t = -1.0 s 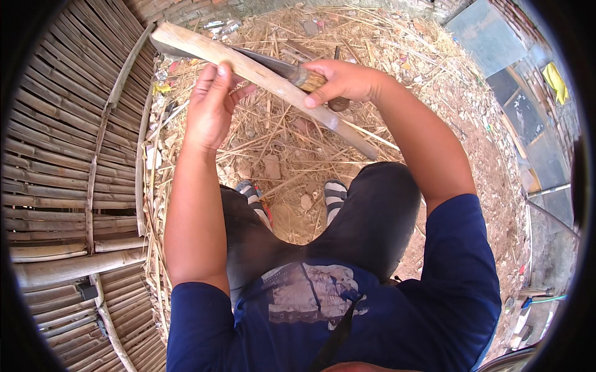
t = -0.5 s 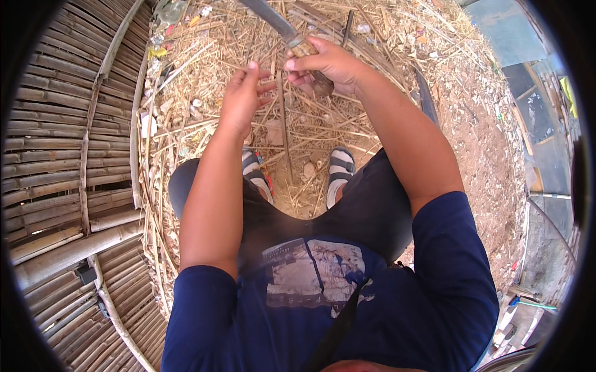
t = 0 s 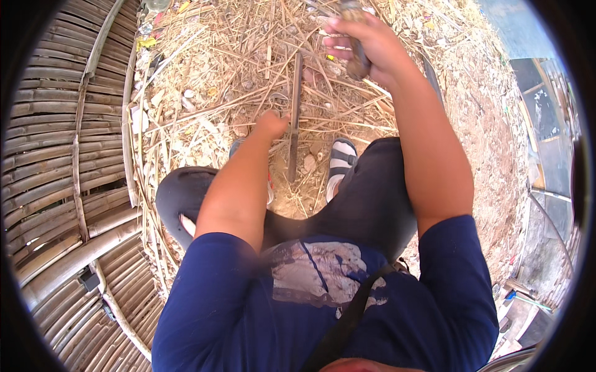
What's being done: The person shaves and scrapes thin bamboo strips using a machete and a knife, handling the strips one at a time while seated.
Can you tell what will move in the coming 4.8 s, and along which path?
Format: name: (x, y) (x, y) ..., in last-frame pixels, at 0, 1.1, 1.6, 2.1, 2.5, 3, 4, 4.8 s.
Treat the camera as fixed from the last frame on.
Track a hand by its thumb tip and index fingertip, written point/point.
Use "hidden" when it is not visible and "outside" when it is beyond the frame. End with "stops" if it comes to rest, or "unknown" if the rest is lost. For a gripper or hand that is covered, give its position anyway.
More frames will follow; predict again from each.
wooden-handled machete: (351, 11) hidden (503, 141) (503, 138) (465, 81) outside (225, 33) (241, 28)
flat bamboo strip: (295, 116) (295, 98) (279, 82) (251, 64) (238, 60) (238, 65) (240, 63) (247, 62)
left hand: (288, 115)/(276, 118) (295, 113)/(286, 112) (276, 97)/(267, 96) (248, 71)/(240, 71) (244, 77)/(239, 73) (249, 81)/(243, 82) (250, 80)/(246, 79) (250, 88)/(240, 89)

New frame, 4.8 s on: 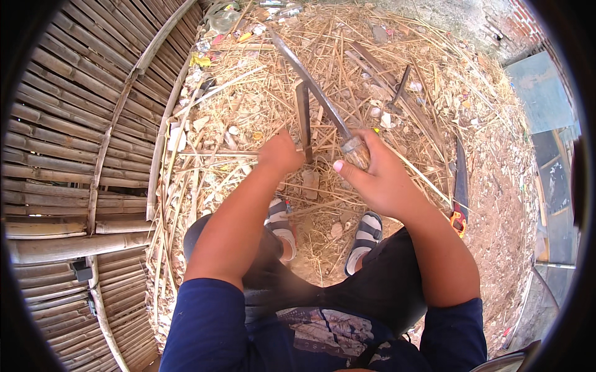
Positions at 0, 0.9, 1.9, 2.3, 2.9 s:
wooden-handled machete: (319, 95) (276, 128) (256, 129) stops
flat bamboo strip: (304, 123) (300, 131) (282, 108) (283, 111) (297, 133)
left hand: (301, 149)/(290, 147) (281, 166)/(291, 173) (241, 165)/(255, 186) (242, 165)/(256, 186) (244, 161)/(250, 182)
right hand: (341, 167)/(355, 136) (323, 141)/(337, 104) (273, 116)/(288, 116) (274, 118)/(290, 118) (329, 100)/(347, 69)

